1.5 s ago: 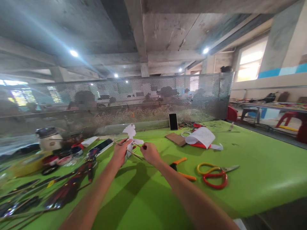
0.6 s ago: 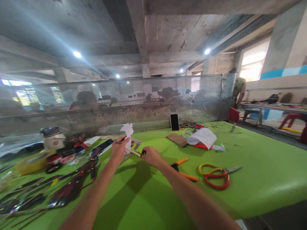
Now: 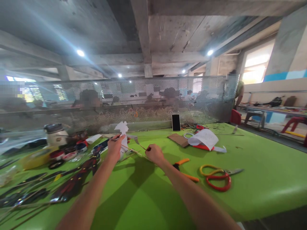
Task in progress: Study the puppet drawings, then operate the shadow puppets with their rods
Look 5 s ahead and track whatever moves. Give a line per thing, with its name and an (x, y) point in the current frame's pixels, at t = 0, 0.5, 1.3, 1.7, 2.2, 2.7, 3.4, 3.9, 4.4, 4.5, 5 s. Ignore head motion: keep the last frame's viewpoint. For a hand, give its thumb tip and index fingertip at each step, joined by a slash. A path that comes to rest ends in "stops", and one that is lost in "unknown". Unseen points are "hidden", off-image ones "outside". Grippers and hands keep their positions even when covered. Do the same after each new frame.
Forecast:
shadow puppet with wooden rods, white back and dark front: (124, 139) (122, 140) (124, 137) (126, 137) (123, 138) (127, 138) (134, 140) (131, 137) (124, 133) (124, 133) (130, 135)
left hand: (126, 135)/(124, 134) (125, 136)/(122, 135) (127, 134)/(124, 133) (127, 134)/(123, 131) (124, 133)/(119, 132) (133, 135)/(127, 133) (140, 139)/(135, 135) (137, 134)/(131, 131) (130, 129)/(124, 126) (132, 130)/(126, 127) (129, 129)/(127, 126)
right hand: (147, 153)/(145, 152) (146, 147)/(144, 148) (151, 143)/(149, 142) (147, 145)/(145, 145) (149, 143)/(147, 143) (139, 149)/(142, 140) (139, 149)/(139, 146) (143, 142)/(141, 142) (140, 134)/(140, 134) (141, 135)/(142, 136) (146, 133)/(146, 133)

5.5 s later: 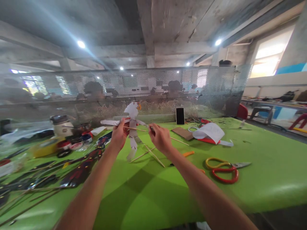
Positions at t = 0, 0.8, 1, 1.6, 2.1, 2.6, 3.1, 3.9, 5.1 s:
shadow puppet with wooden rods, white back and dark front: (133, 125) (135, 128) (133, 127) (137, 130) (147, 136) (155, 133) (158, 135) (156, 136) (158, 131)
left hand: (126, 117)/(130, 118) (139, 126)/(137, 124) (138, 125)/(137, 123) (143, 128)/(142, 126) (149, 130)/(148, 129) (140, 125)/(139, 127) (144, 127)/(140, 124) (145, 125)/(140, 126) (146, 128)/(145, 129)
right hand: (150, 128)/(148, 128) (152, 129)/(149, 130) (152, 127)/(149, 127) (151, 135)/(149, 136) (145, 133)/(147, 135) (153, 128)/(155, 128) (152, 128)/(154, 128) (150, 128)/(152, 128) (149, 127)/(151, 128)

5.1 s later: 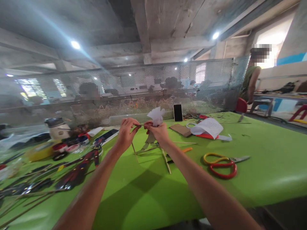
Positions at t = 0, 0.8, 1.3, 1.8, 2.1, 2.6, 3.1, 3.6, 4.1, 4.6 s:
shadow puppet with wooden rods, white back and dark front: (153, 128) (153, 130) (153, 130) (141, 128) (135, 130) (127, 150) stops
left hand: (141, 126)/(140, 126) (140, 128)/(138, 126) (139, 127)/(137, 126) (127, 125)/(126, 127) (124, 127)/(123, 127) (116, 138)/(121, 136) (112, 136)/(116, 129) (116, 139)/(118, 138) (113, 138)/(116, 137) (112, 138)/(115, 135)
right hand: (143, 125)/(145, 125) (144, 125)/(145, 127) (146, 125)/(147, 124) (166, 125)/(166, 122) (155, 139)/(154, 133) (153, 140)/(151, 136) (146, 138)/(146, 130) (161, 134)/(154, 130) (157, 137)/(153, 139) (159, 136)/(154, 138)

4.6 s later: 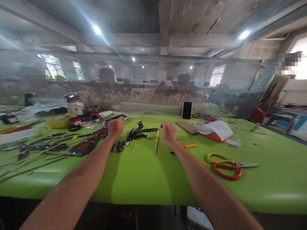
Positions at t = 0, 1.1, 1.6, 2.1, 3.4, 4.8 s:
right hand: (166, 129)/(160, 129) (167, 125)/(165, 127) (166, 121)/(164, 121) (167, 127)/(164, 127) (167, 128)/(163, 128) (169, 126)/(168, 127)

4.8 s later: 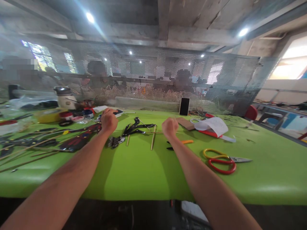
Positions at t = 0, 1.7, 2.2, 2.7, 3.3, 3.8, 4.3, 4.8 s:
right hand: (167, 122)/(165, 123) (165, 125)/(160, 125) (164, 124)/(161, 123) (165, 126)/(161, 125) (165, 125)/(162, 124) (164, 126)/(162, 125) (147, 114)/(145, 116) (148, 114)/(150, 122)

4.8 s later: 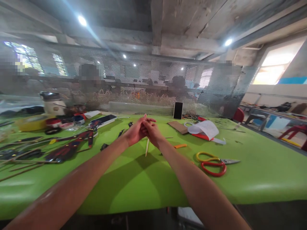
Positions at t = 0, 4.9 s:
left hand: (148, 114)/(153, 120) (139, 125)/(147, 121)

